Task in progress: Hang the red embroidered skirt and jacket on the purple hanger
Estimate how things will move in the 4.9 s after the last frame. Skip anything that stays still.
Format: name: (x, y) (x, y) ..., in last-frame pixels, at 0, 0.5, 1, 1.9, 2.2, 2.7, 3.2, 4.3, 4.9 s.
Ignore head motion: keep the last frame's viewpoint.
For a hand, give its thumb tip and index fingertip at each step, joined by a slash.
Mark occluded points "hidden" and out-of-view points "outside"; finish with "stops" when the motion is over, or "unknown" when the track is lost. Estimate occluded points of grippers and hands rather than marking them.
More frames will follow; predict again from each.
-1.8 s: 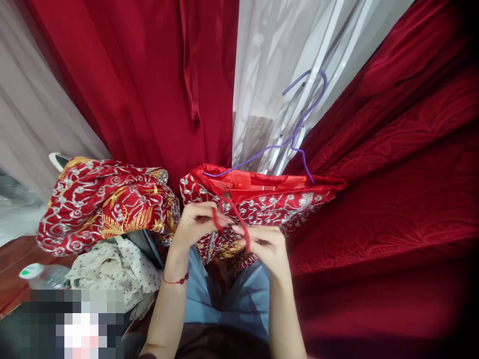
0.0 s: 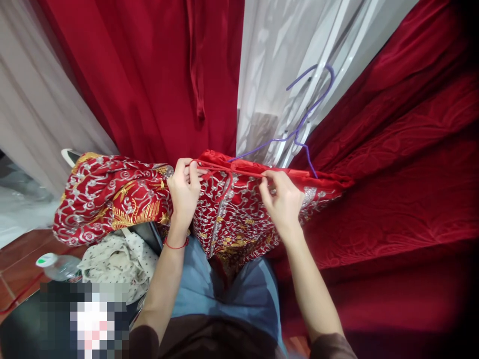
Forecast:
red embroidered skirt: (243, 211) (242, 214) (239, 208) (250, 206) (249, 209) (254, 207) (260, 216) (297, 239) (297, 239)
red and gold embroidered jacket: (114, 197) (114, 197) (114, 197) (114, 197) (114, 197) (114, 197) (114, 197) (119, 192) (192, 207)
left hand: (197, 162)/(197, 167) (221, 181)/(212, 170) (214, 190)/(208, 182) (199, 160)/(197, 177) (200, 159)/(194, 176) (206, 168)/(201, 155) (212, 153)/(210, 149) (125, 210)/(108, 210) (145, 139)/(146, 139)
right hand: (264, 178)/(261, 175) (238, 184)/(249, 164) (233, 176)/(228, 170) (254, 173)/(257, 172) (258, 178)/(266, 175) (299, 179)/(302, 174) (347, 202)/(351, 205) (161, 143)/(165, 157) (227, 123)/(229, 151)

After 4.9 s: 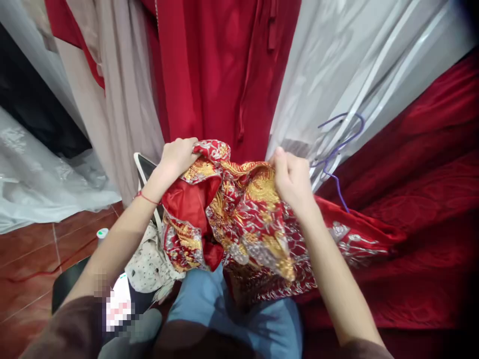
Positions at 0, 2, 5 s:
red embroidered skirt: (326, 244) (326, 244) (335, 240)
red and gold embroidered jacket: (228, 209) hidden (318, 181)
right hand: (271, 148)/(266, 169) (330, 199)/(315, 198) (358, 213)/(362, 230)

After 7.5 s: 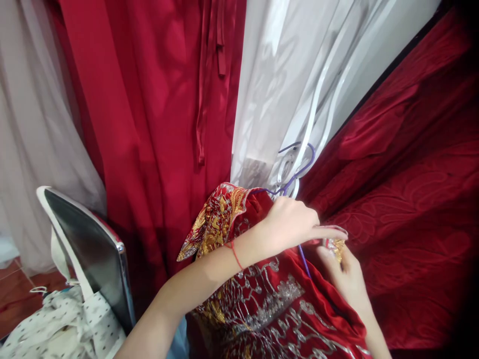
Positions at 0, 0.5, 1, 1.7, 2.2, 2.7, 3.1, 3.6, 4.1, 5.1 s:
red embroidered skirt: (273, 304) (274, 305) (260, 302) (255, 293) (269, 286) (256, 265) (264, 265) (264, 265) (264, 265) hidden
red and gold embroidered jacket: (217, 221) (218, 223) (236, 228) (212, 237) (221, 235) (220, 238) (238, 245) (231, 249) (262, 278) (247, 249)
purple hanger: (284, 191) (284, 190) (284, 189) (283, 190) (281, 190) (275, 188) (285, 190) stops
left hand: (344, 234)/(304, 229) (338, 226)/(307, 223) (340, 227)/(306, 225) (301, 222)/(297, 224) (303, 223)/(296, 221) (304, 228)/(296, 218) (252, 203)/(242, 185) (238, 204)/(218, 208) (245, 212)/(224, 221) (231, 286)/(228, 279)

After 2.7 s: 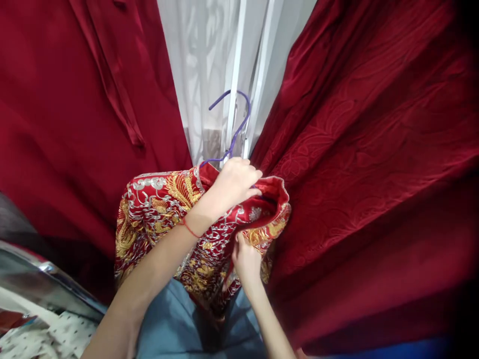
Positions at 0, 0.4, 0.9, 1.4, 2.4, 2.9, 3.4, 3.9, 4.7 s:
red and gold embroidered jacket: (187, 219) (201, 222) (196, 228) (225, 246) (220, 221) (228, 232) (219, 225) (225, 233) (228, 229)
left hand: (261, 188)/(254, 180) (205, 175)/(193, 159) (191, 181)/(175, 190) (195, 188)/(182, 202) (209, 258)/(206, 253) (217, 266)/(219, 268) (206, 270)/(206, 261) (198, 197)/(202, 185) (193, 251)/(195, 248)
right hand: (238, 244)/(233, 240) (281, 231)/(284, 235) (278, 240)/(280, 232) (235, 253)/(238, 234) (308, 263)/(315, 259) (326, 265)/(333, 266) (303, 257)/(312, 256) (252, 252)/(247, 247) (238, 288)/(236, 289)

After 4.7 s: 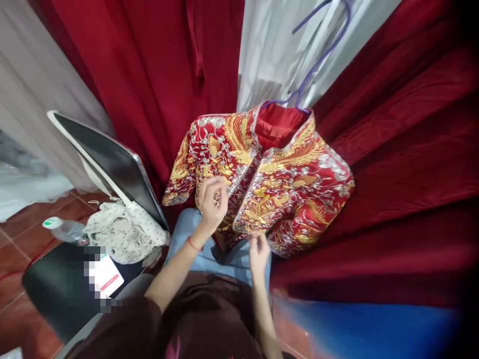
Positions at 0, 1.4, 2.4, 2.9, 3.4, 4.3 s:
red and gold embroidered jacket: (258, 182) (252, 183) (245, 182) (247, 179) (251, 178) (252, 177)
left hand: (227, 187)/(228, 185) (207, 217)/(207, 216) unknown
right hand: (252, 230)/(251, 231) (233, 229)/(236, 236) (231, 235)/(233, 237) (225, 238)/(228, 240) (226, 237)/(229, 238) (225, 234)/(228, 232)

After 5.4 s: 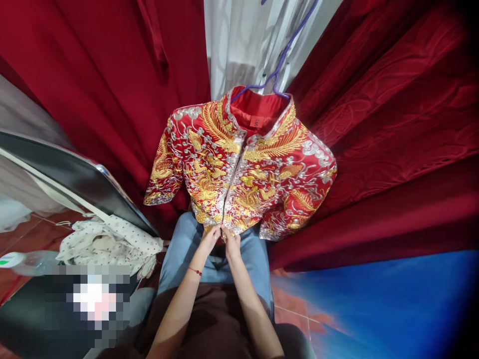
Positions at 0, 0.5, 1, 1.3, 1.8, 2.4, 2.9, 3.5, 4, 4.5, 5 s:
red and gold embroidered jacket: (238, 170) (238, 165) (238, 169) (240, 165) (239, 169) (241, 168) (237, 173) (239, 180) (238, 176) (238, 175) (241, 172)
right hand: (222, 224)/(224, 230) (220, 230)/(220, 239) (220, 231)/(218, 239) (221, 232)/(220, 237) (218, 226)/(217, 236) (226, 207)/(220, 212) (224, 206)/(215, 212) (238, 178)/(231, 191) (223, 183)/(227, 195) (227, 177)/(225, 188) (235, 171)/(232, 184)

